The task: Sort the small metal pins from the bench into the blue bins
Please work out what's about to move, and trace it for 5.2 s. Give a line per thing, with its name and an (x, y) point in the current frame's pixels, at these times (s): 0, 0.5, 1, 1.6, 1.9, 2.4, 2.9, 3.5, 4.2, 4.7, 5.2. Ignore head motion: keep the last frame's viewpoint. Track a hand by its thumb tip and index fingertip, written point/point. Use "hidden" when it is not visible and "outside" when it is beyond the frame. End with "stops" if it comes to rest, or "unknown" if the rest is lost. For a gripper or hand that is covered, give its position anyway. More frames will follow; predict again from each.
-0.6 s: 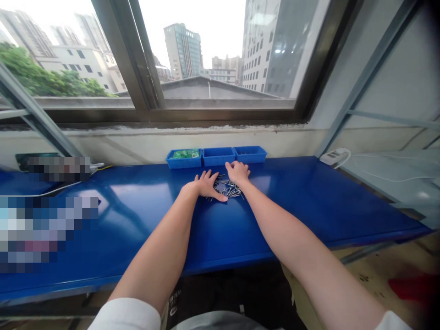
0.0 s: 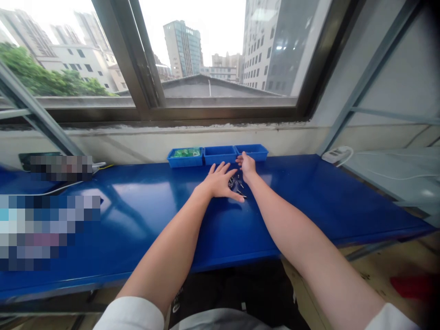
left hand: (241, 198)/(237, 170) (238, 182)/(226, 167) (235, 187)/(225, 170) (223, 166)/(220, 169) (225, 170)/(222, 168) (226, 171)/(224, 172) (227, 173)/(225, 170) (221, 167)/(222, 174) (219, 169)/(217, 167) (222, 172)/(221, 170) (223, 172)/(222, 172)
right hand: (244, 149)/(238, 158) (245, 149)/(236, 159) (241, 149)/(230, 158) (233, 167)/(232, 169) (229, 169)/(229, 167) (228, 170)/(228, 173) (224, 163)/(226, 164) (223, 164)/(224, 164) (244, 159)/(249, 149) (240, 161)/(242, 153) (227, 172)/(226, 173)

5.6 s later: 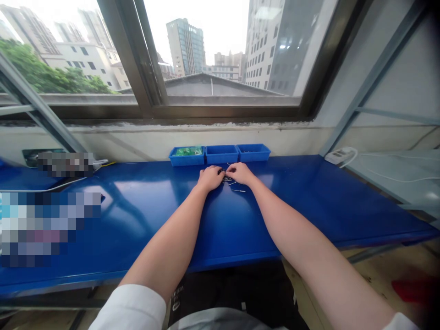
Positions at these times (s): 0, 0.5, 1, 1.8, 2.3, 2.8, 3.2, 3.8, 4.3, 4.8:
small metal pin: hidden hidden (224, 166) (223, 167) (241, 152) hidden hidden hidden hidden hidden
small metal pin: hidden hidden hidden hidden hidden hidden hidden (228, 166) (226, 166) (238, 157)
left hand: (223, 171)/(224, 171) (223, 169)/(224, 172) (222, 168)/(224, 171) (220, 167)/(222, 173) (217, 167)/(219, 163) (219, 170)/(221, 167) (223, 172)/(224, 171) (225, 169)/(225, 167) (220, 167)/(222, 171) (223, 169)/(221, 166)
right hand: (227, 174)/(226, 175) (227, 167)/(226, 171) (226, 164)/(227, 171) (226, 168)/(226, 167) (244, 158)/(243, 152) (243, 161)/(241, 155) (235, 171)/(233, 170) (230, 162)/(231, 170) (228, 164)/(229, 165) (240, 159)/(238, 156)

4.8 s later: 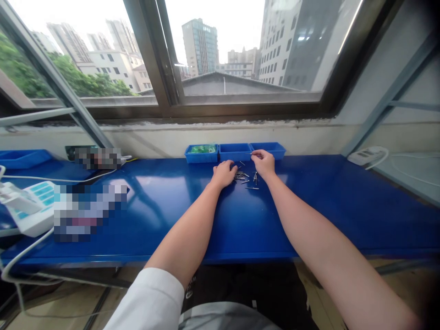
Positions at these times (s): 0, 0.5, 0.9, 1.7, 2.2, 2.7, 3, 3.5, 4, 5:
right hand: (253, 157)/(251, 154) (256, 160)/(261, 147) (251, 161)/(251, 155) (241, 171)/(241, 172) (240, 165)/(240, 170) (241, 160)/(241, 160) (241, 159)/(245, 147) (240, 165)/(246, 150) (241, 163)/(243, 158) (239, 166)/(241, 170)

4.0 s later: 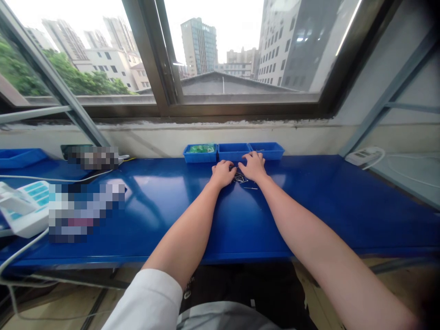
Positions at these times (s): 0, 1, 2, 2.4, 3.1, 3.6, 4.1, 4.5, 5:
small metal pin: hidden (237, 167) (232, 159) (237, 161) hidden hidden hidden hidden hidden
small metal pin: hidden hidden hidden hidden (267, 190) (267, 190) (275, 192) (280, 194) (264, 188)
left hand: (235, 168)/(234, 166) (237, 172)/(237, 170) (235, 164)/(237, 167) (235, 162)/(236, 164) (234, 166)/(232, 161) (235, 168)/(233, 163) (272, 191)/(270, 183) (280, 201)/(284, 201) (262, 188)/(261, 192)
right hand: (240, 163)/(242, 158) (238, 166)/(240, 170) (234, 155)/(233, 160) (239, 158)/(240, 161) (257, 157)/(263, 148) (255, 158)/(261, 147) (288, 147)/(272, 148) (303, 152)/(289, 148) (289, 148)/(276, 150)

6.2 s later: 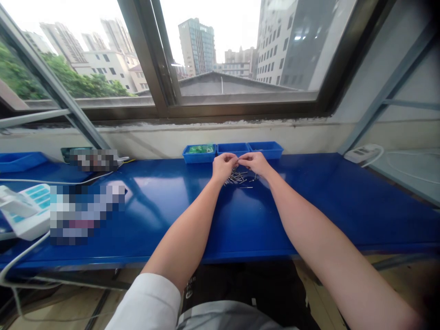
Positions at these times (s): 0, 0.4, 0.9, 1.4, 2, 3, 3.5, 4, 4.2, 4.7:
left hand: (237, 158)/(237, 158) (238, 159)/(237, 159) (227, 161)/(228, 159) (231, 166)/(228, 165) (236, 170)/(233, 170) (237, 166)/(236, 163) (235, 162)/(234, 160) (230, 165)/(228, 161) (235, 167)/(229, 162) (235, 170)/(238, 171)
right hand: (238, 161)/(239, 161) (243, 157)/(243, 159) (255, 160)/(259, 147) (251, 161)/(251, 156) (241, 167)/(241, 169) (243, 161)/(242, 167) (243, 157)/(242, 157) (255, 159)/(261, 146) (250, 159)/(252, 152) (238, 169)/(237, 170)

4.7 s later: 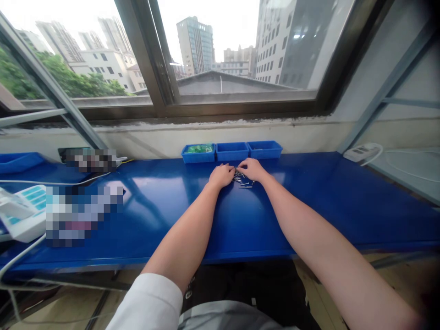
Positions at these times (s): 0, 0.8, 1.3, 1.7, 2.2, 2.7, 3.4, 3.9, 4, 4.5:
small metal pin: (236, 169) (236, 163) (250, 149) hidden hidden hidden hidden hidden hidden hidden
small metal pin: hidden hidden hidden hidden hidden (239, 170) (234, 162) (236, 162) (235, 162) (238, 155)
left hand: (234, 169)/(237, 171) (234, 165)/(236, 168) (232, 163)/(231, 162) (233, 167)/(231, 165) (233, 169)/(232, 166) (233, 169)/(233, 168) (238, 166)/(238, 168) (236, 163)/(239, 162) (236, 163)/(238, 163) (231, 160)/(230, 159)
right hand: (238, 169)/(237, 170) (239, 162)/(238, 164) (251, 155)/(250, 150) (254, 158)/(260, 145) (239, 170)/(239, 166) (239, 169)/(241, 170) (235, 162)/(238, 165) (235, 162)/(239, 165) (235, 161)/(239, 164) (239, 157)/(240, 155)

